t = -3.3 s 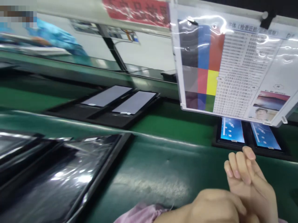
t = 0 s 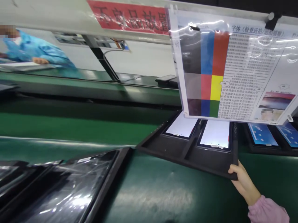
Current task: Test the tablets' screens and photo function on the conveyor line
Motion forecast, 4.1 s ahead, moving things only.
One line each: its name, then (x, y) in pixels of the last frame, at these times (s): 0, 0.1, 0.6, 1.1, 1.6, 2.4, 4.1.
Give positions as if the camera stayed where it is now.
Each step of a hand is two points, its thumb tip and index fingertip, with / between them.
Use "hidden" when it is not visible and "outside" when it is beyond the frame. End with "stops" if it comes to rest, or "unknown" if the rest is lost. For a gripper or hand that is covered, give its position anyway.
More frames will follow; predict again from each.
black tray holding two tablets: (195, 142) (196, 144) (207, 178) outside stops

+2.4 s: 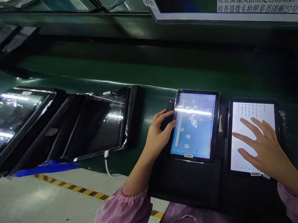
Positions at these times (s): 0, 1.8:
left hand: (175, 120)/(174, 113) (80, 148)/(80, 144)

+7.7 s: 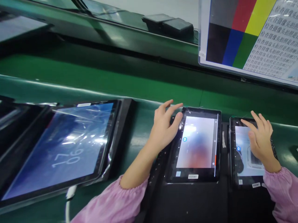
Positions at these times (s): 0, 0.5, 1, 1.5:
left hand: (181, 115)/(183, 106) (179, 135)/(179, 106) (179, 140)/(179, 107) (184, 138)/(180, 106)
right hand: (249, 130)/(241, 122) (242, 135)/(241, 124) (235, 147)/(240, 126) (239, 141)/(247, 125)

